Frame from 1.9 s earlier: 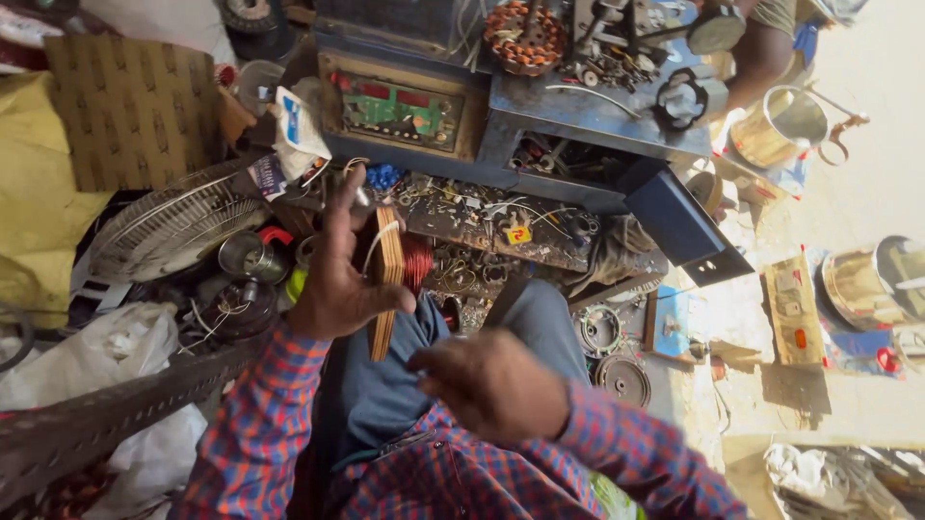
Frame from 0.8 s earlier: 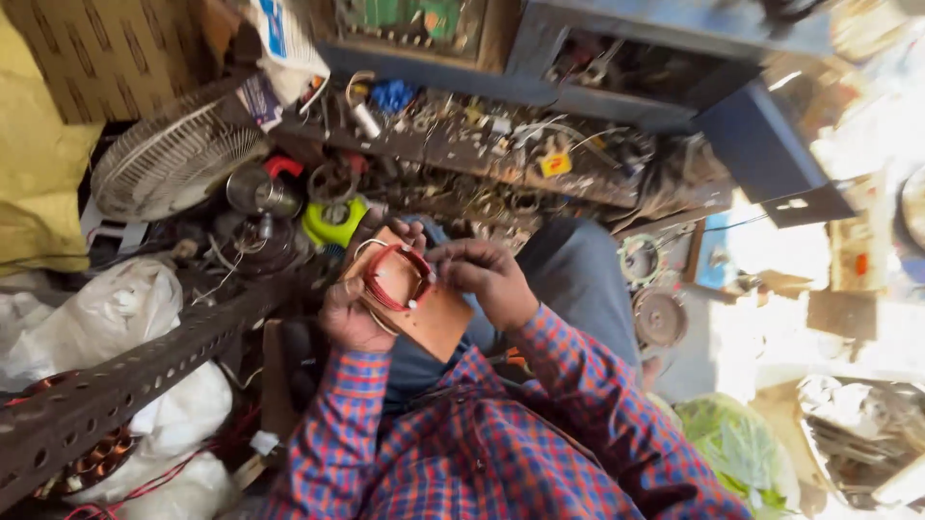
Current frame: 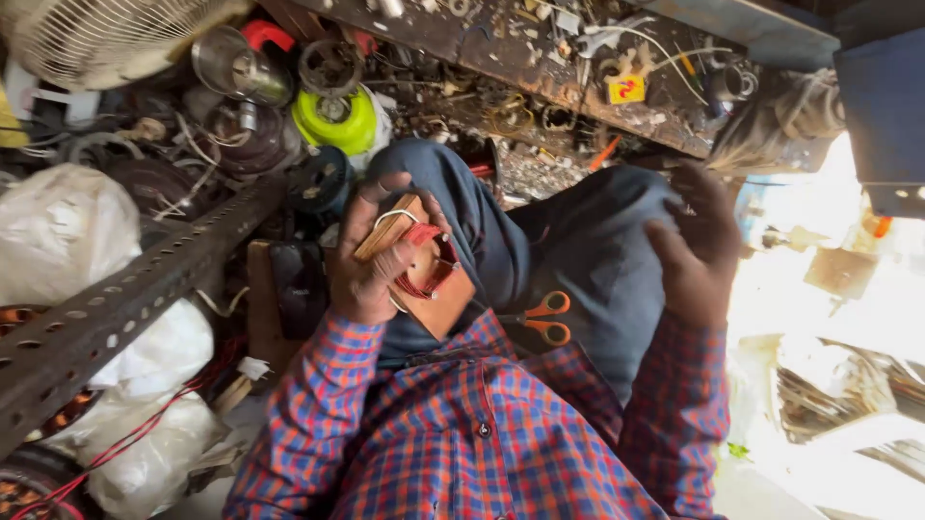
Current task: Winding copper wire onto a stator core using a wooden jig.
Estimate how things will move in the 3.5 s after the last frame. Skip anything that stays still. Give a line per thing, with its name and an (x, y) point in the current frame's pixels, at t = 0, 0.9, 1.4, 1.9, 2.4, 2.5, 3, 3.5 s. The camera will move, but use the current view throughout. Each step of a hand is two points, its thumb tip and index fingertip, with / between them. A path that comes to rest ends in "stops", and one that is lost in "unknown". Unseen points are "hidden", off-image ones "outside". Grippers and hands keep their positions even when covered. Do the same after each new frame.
wooden jig with copper coil: (425, 269) (467, 297) (476, 242) (461, 249) (466, 253) (468, 253) (462, 253) (457, 242)
left hand: (397, 243)/(401, 176) (489, 350)/(483, 227) (454, 285)/(440, 233) (433, 275)/(411, 243) (435, 278)/(420, 260) (435, 279)/(421, 260) (432, 275)/(424, 259) (422, 260)/(415, 254)
right hand: (654, 223)/(686, 169) (510, 303)/(495, 288) (490, 250)/(499, 243) (452, 259)/(466, 249) (446, 278)/(456, 243) (446, 278)/(455, 247) (440, 272)/(449, 257) (442, 260)/(447, 240)

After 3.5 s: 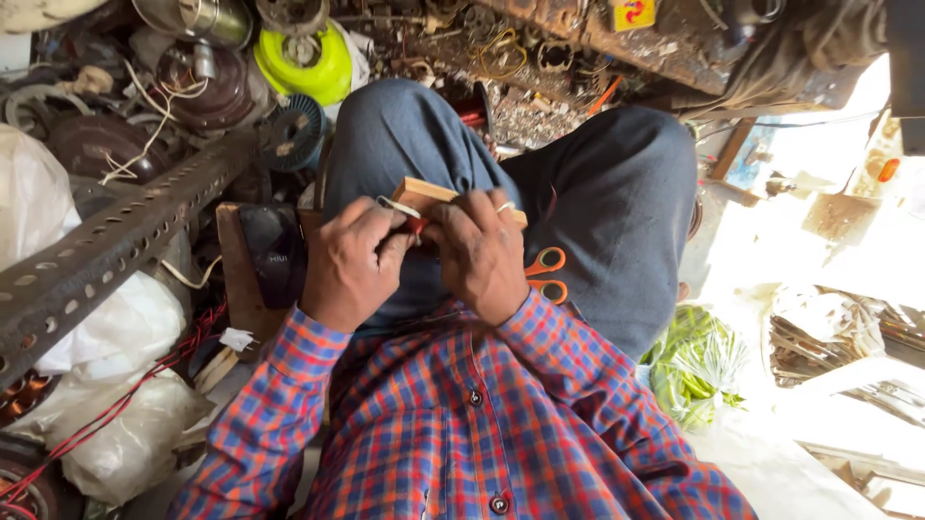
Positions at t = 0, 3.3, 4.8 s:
wooden jig with copper coil: (445, 209) (425, 158) (383, 229)
spool of copper wire: (473, 114) (538, 81) hidden
left hand: (407, 231)/(399, 224) (377, 158)/(373, 140) (336, 204)/(328, 191)
right hand: (429, 231)/(434, 209) (563, 70)/(581, 75) outside

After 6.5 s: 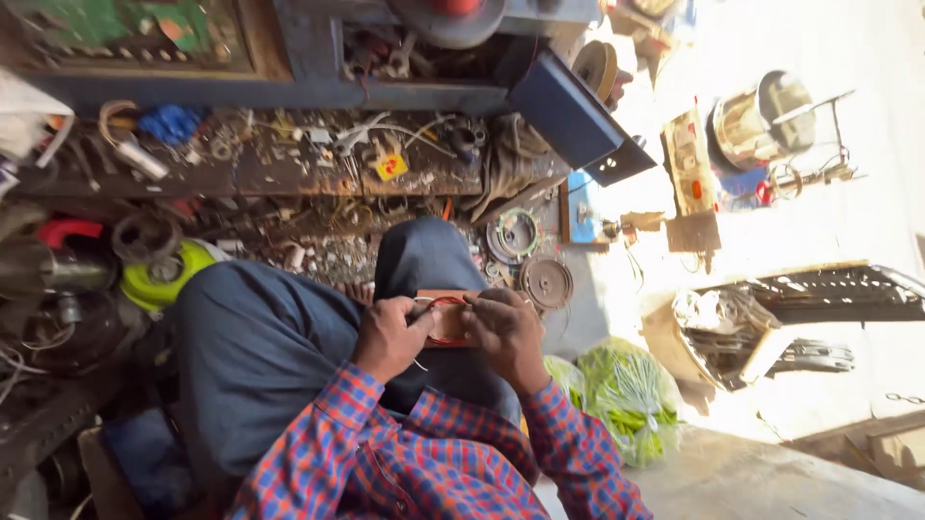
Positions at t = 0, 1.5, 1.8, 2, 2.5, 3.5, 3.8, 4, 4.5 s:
wooden jig with copper coil: (448, 318) (465, 306) (467, 313) (471, 315) (474, 315) (435, 297) (426, 313) (394, 327) (344, 275)
left hand: (438, 310)/(429, 316) (447, 303)/(440, 309) (447, 308)/(435, 311) (448, 310)/(436, 313) (448, 307)/(436, 312) (454, 338)/(431, 253) (424, 350)/(433, 254) (393, 374)/(415, 262) (360, 309)/(343, 175)
right hand: (469, 315)/(472, 298) (483, 289)/(472, 267) (495, 307)/(489, 284) (498, 307)/(502, 291) (515, 323)/(511, 311) (475, 361)/(463, 337) (460, 322)/(462, 315) (446, 283)/(445, 275) (396, 323)/(382, 306)

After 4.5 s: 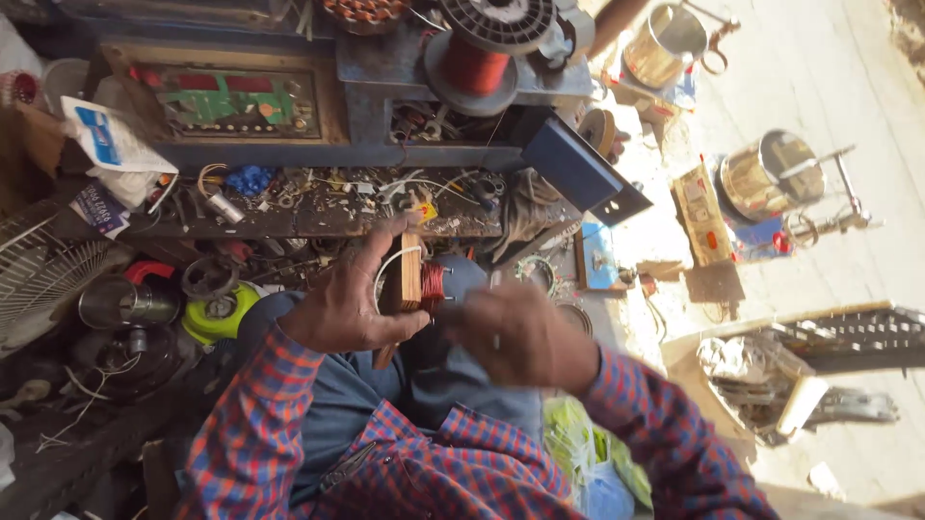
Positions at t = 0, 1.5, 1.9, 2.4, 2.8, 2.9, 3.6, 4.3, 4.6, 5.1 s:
wooden jig with copper coil: (410, 293) (402, 316) (384, 362) (349, 348) (329, 351) (309, 361) outside (260, 412) (290, 350) (340, 313)
spool of copper wire: (480, 56) (480, 56) (480, 56) (480, 56) (460, 221) (455, 225) (418, 291) (356, 275) (349, 264) (345, 251)
left hand: (422, 322)/(415, 215) (426, 308)/(426, 230) (415, 377)/(400, 273) (342, 333)/(352, 241) (307, 359)/(329, 227) (276, 353)/(304, 232) (98, 471)/(152, 431) (239, 408)/(267, 304) (281, 331)/(306, 284) (351, 285)/(358, 268)
right hand: (451, 334)/(442, 318) (440, 306)/(426, 286) (413, 340)/(411, 321) (449, 270)/(447, 232) (494, 192)/(496, 173) (496, 197)/(499, 177) (445, 316)/(442, 299) (383, 297)/(368, 276) (375, 298)/(378, 277) (385, 299)/(381, 301)

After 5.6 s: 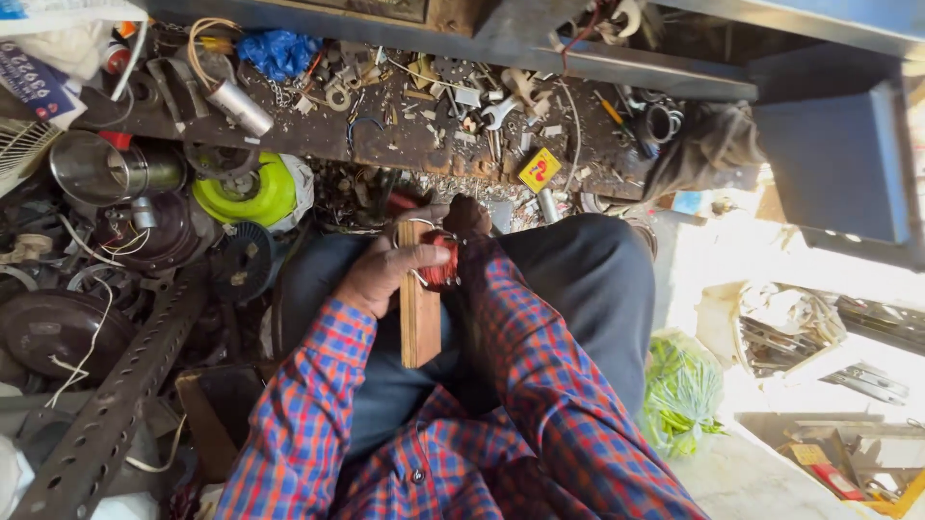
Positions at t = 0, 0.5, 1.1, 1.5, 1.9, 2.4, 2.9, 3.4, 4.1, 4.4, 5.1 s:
wooden jig with copper coil: (422, 292) (335, 509) hidden outside outside outside outside outside (370, 467) (343, 467) (348, 450)
left hand: (439, 259)/(446, 216) outside/(363, 339) unknown
right hand: (449, 218)/(454, 216) (420, 281)/(417, 229) outside outside (453, 506)/(456, 481) outside (421, 473)/(414, 452) (420, 496)/(390, 441) (392, 439)/(385, 426) (361, 448)/(354, 430) (377, 449)/(360, 424)

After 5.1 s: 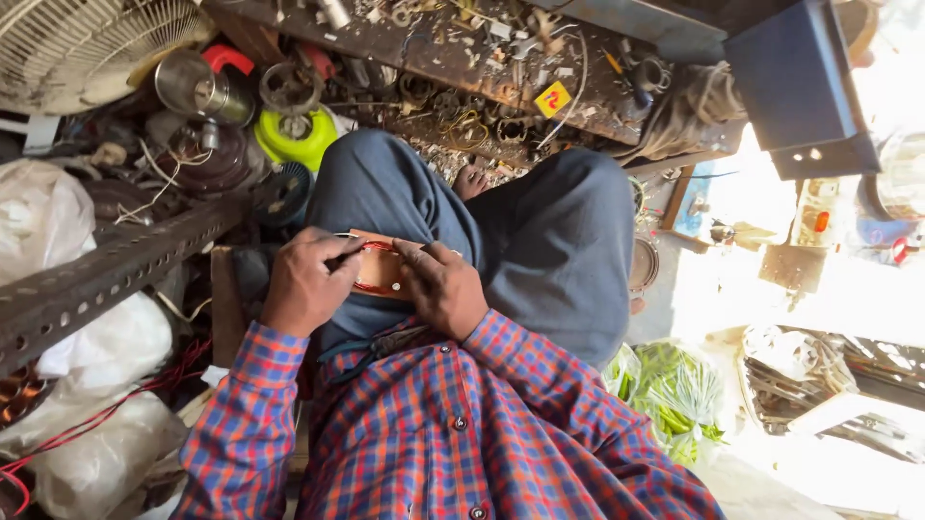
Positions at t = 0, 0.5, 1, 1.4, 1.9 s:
wooden jig with copper coil: (383, 266) (416, 255) (413, 248) (403, 243) (396, 246)
left hand: (356, 254)/(357, 241) (376, 246)/(375, 231) (369, 244)/(370, 226) (357, 241)/(361, 218) (344, 245)/(347, 221)
right hand: (408, 269)/(399, 241) (400, 283)/(406, 231) (393, 273)/(402, 219) (395, 274)/(411, 212) (398, 279)/(402, 215)

